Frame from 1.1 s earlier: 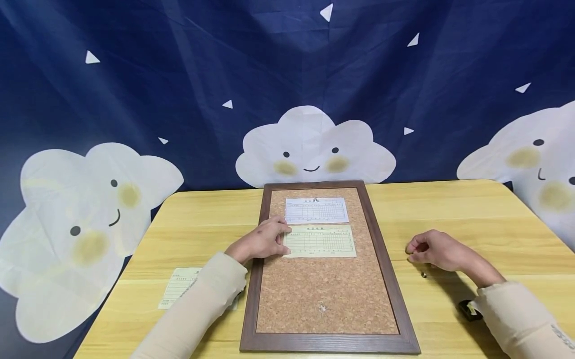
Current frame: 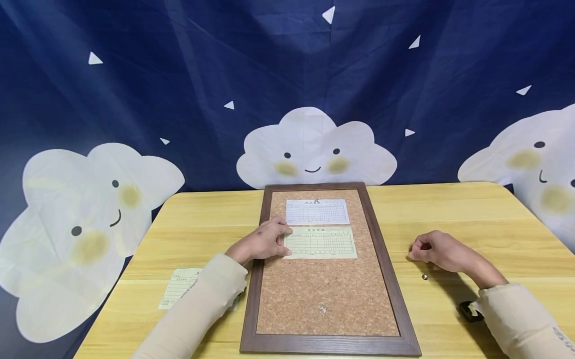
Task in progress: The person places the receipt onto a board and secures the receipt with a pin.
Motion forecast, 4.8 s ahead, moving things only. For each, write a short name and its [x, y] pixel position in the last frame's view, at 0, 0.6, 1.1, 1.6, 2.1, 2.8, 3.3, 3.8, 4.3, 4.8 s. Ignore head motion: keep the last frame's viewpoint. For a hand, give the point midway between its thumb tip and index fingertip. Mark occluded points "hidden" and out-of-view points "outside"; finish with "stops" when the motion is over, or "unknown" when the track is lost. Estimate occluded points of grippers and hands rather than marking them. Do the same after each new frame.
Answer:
small metal push pin: [408, 257] [403, 254] [400, 253] [396, 254] [391, 246] [383, 240] [379, 238] [378, 235] [373, 229] [367, 226]
right hand: [412, 259] [405, 256] [402, 255] [401, 253] [393, 247] [384, 241] [381, 240] [378, 238] [374, 232] [368, 227]

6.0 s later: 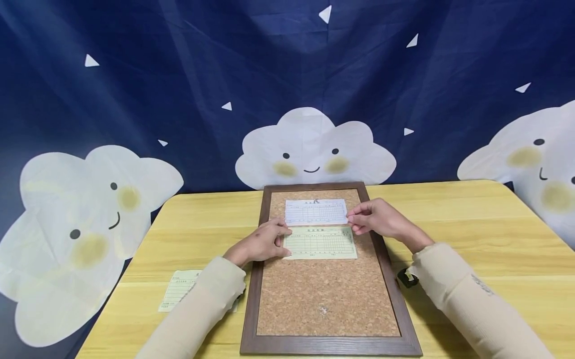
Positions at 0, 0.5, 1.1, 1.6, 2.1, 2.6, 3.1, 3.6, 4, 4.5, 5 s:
small metal push pin: [347, 219] [342, 215] [335, 214] [330, 214] [323, 217] [319, 219] [315, 220] [314, 222] [314, 225] stops
right hand: [348, 220] [343, 217] [336, 215] [330, 215] [324, 219] [318, 220] [313, 222] [312, 223] stops

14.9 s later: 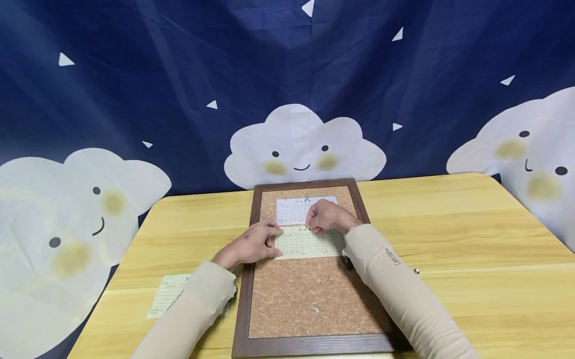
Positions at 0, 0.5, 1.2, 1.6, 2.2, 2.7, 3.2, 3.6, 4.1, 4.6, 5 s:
right hand: [308, 227] [308, 227] [307, 227] [308, 227] [309, 227] [309, 229] [308, 228] [309, 230] [318, 231] [329, 233] [339, 239]

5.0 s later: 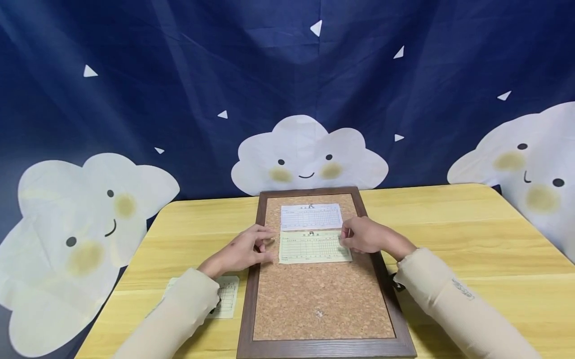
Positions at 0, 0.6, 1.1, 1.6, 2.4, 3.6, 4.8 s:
pale yellow paper receipt: [225, 297] [225, 297] [225, 297] [225, 297] [225, 297] [202, 297] [203, 293]
left hand: [274, 246] [266, 251] [255, 254] [246, 261] [228, 268] [195, 283] [181, 284]
right hand: [342, 244] [353, 250] [364, 257] [369, 260] [373, 263] [387, 272] [387, 276]

